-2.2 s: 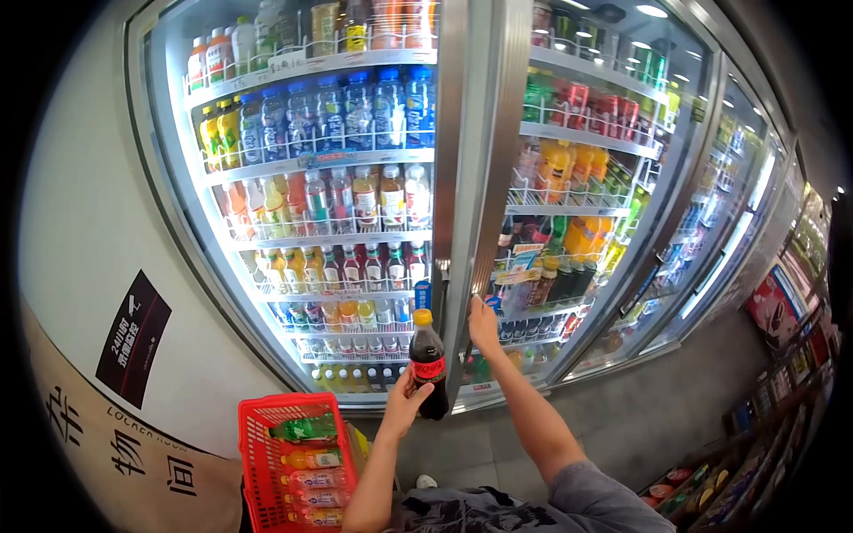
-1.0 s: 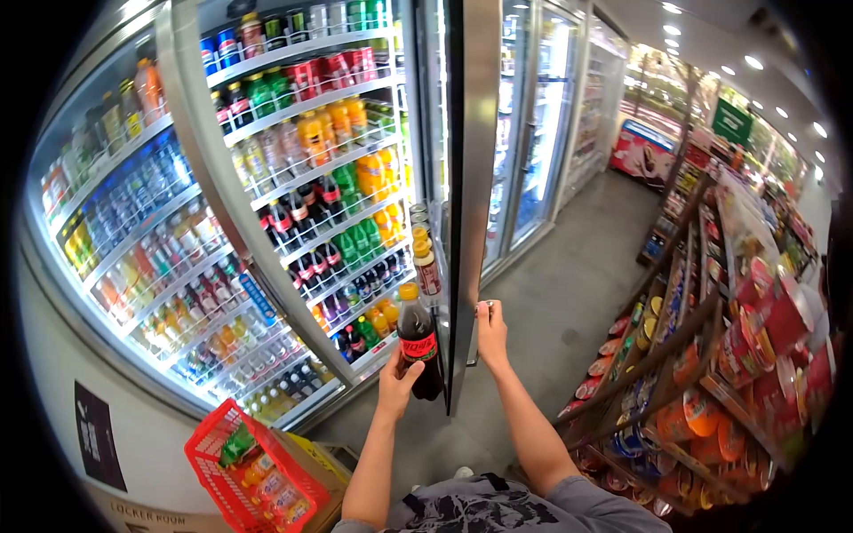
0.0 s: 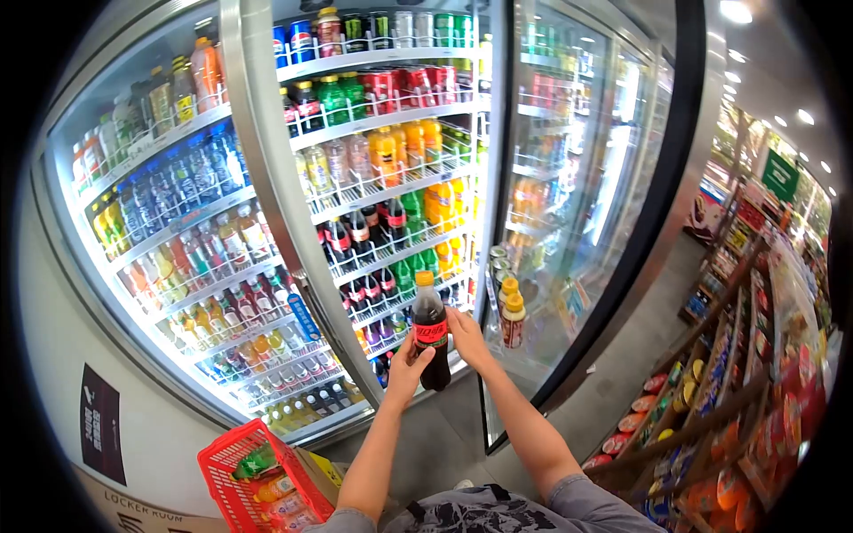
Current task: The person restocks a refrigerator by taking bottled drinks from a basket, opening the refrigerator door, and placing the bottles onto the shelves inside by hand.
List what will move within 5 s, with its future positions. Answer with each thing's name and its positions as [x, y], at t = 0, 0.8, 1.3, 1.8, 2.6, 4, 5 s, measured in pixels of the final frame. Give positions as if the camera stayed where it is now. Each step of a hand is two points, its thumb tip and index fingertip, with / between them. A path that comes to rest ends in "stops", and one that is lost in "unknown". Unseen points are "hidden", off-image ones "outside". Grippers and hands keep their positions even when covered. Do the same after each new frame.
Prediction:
cola bottle with red label and yellow cap: [431, 332] [379, 281] [377, 267] [403, 256] [350, 238] [323, 241] [323, 247]
left hand: [431, 349]/[418, 326] [379, 293]/[372, 279] [377, 277]/[369, 266] [401, 264]/[398, 256] [355, 252]/[340, 242] [330, 241]/[314, 241] [344, 258]/[324, 259]
right hand: [449, 313]/[440, 309] [411, 268]/[404, 268] [382, 266]/[385, 260] [408, 260]/[413, 253] [356, 245]/[356, 234] [324, 246]/[325, 230] [355, 259]/[352, 258]

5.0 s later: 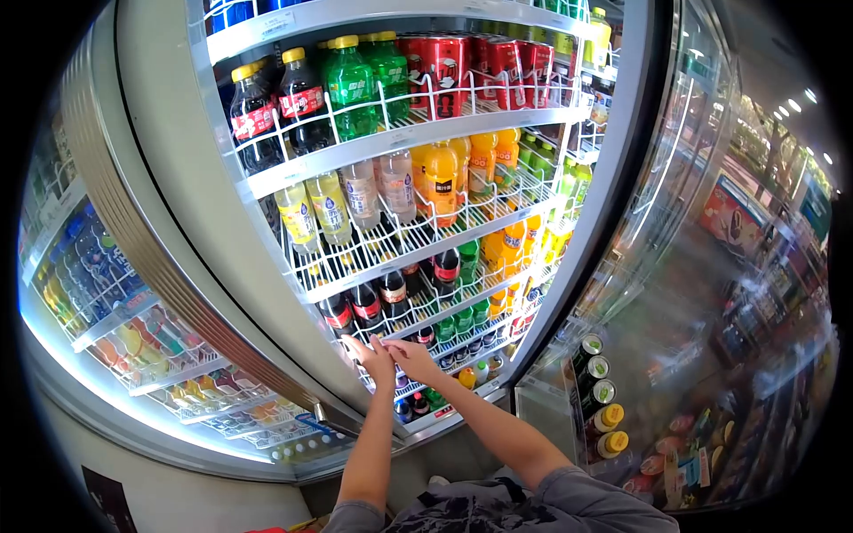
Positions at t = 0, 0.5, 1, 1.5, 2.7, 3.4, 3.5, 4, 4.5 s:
left hand: [372, 337]/[342, 335] [449, 372]/[440, 358] [466, 478]/[462, 461] outside/[379, 532] outside outside outside outside outside
right hand: [390, 349]/[385, 342] [468, 385]/[458, 377] [529, 453]/[516, 443] [437, 523]/[418, 516] outside outside outside outside outside

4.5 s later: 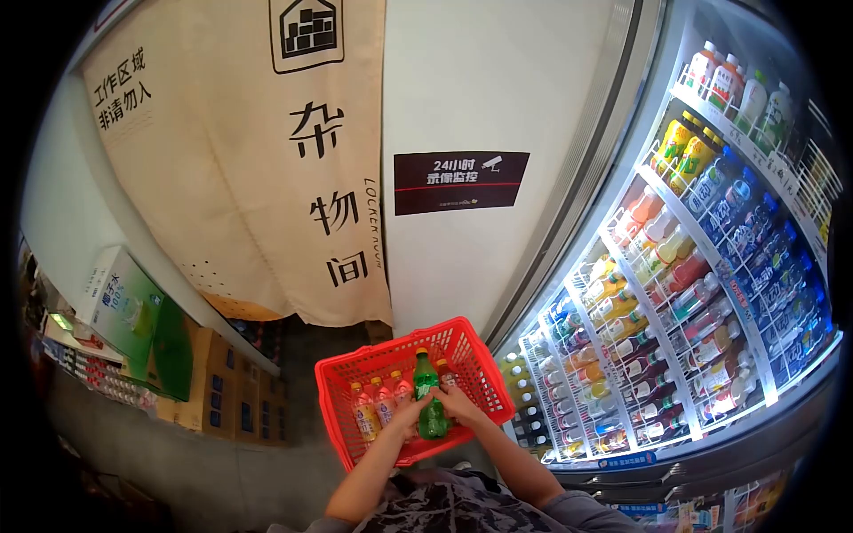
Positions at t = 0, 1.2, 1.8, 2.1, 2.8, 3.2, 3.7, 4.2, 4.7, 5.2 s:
glass refrigerator door with metal frame: [706, 510] [706, 510] [706, 510] [706, 510] outside hidden hidden hidden hidden hidden
green Sprite bottle with yellow cap: [429, 394] [547, 437] [624, 522] [642, 520] [624, 496] [611, 494] [583, 523] outside outside hidden
left hand: [431, 394]/[429, 393] [527, 456]/[535, 424] outside/[619, 513] outside/[642, 511] [600, 512]/[621, 483] [589, 510]/[613, 484] outside/[583, 511] outside outside unknown
right hand: [431, 390]/[430, 396] [542, 455]/[563, 434] outside/[637, 526] outside/[653, 531] [651, 484]/[648, 501] [651, 495]/[635, 510] outside outside unknown

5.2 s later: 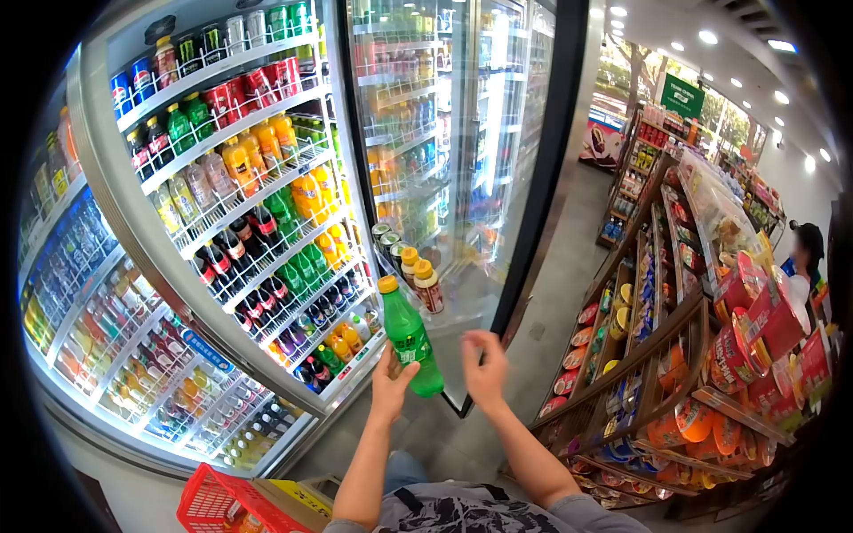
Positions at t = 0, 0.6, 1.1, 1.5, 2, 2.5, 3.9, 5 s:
green Sprite bottle with yellow cap: [409, 338] [322, 272] [297, 233] [297, 209] [294, 194] [296, 197] [293, 206] [293, 206]
left hand: [418, 366]/[396, 337] [323, 287]/[310, 272] [300, 243]/[290, 234] [299, 223]/[285, 207] [295, 202]/[282, 189] [297, 204]/[285, 194] [304, 267]/[308, 265] [304, 332]/[305, 324]
right hand: [464, 346]/[470, 334] [325, 281]/[331, 268] [300, 240]/[308, 226] [304, 217]/[305, 203] [299, 203]/[301, 187] [300, 206]/[304, 193] [316, 258]/[319, 247] [313, 271]/[303, 270]

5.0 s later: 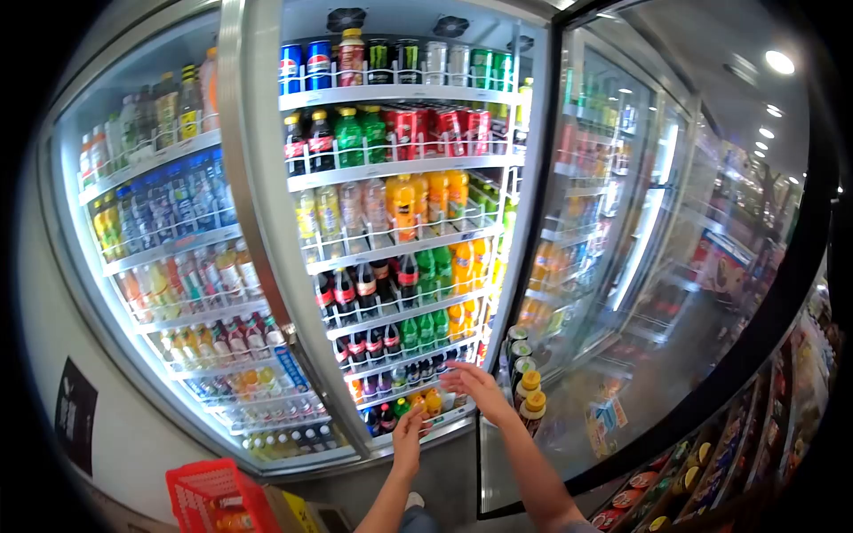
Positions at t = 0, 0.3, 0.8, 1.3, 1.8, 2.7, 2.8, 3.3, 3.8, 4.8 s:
clear soda water bottle with yellow label: hidden outside outside outside outside outside outside outside outside [226, 463]
left hand: [417, 417]/[420, 408] [336, 440]/[337, 429] [240, 461]/[241, 451] outside/[208, 526] outside outside outside outside outside [209, 463]/[214, 451]
right hand: [463, 373]/[449, 363] [382, 401]/[367, 395] [318, 394]/[307, 385] [199, 481]/[195, 484] outside outside outside outside outside [200, 445]/[199, 424]

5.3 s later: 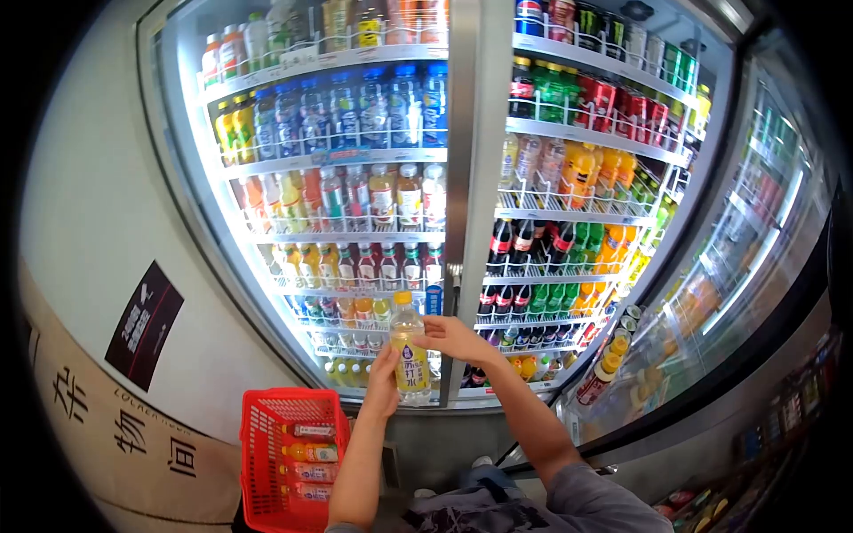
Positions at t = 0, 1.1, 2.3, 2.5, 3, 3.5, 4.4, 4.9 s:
clear soda water bottle with yellow label: [409, 350] [589, 269] [543, 151] [537, 147] [517, 159] [519, 157] [516, 168] [516, 168]
left hand: [395, 350]/[405, 336] [575, 273]/[569, 260] [529, 160]/[521, 147] [525, 158]/[516, 146] [509, 179]/[499, 168] [520, 191]/[511, 178] [463, 358]/[464, 344] [307, 445]/[316, 430]
right hand: [413, 341]/[409, 321] [592, 279]/[591, 268] [548, 172]/[549, 156] [544, 167]/[545, 149] [517, 184]/[526, 167] [523, 192]/[537, 173] [503, 329]/[489, 321] [350, 407]/[337, 410]

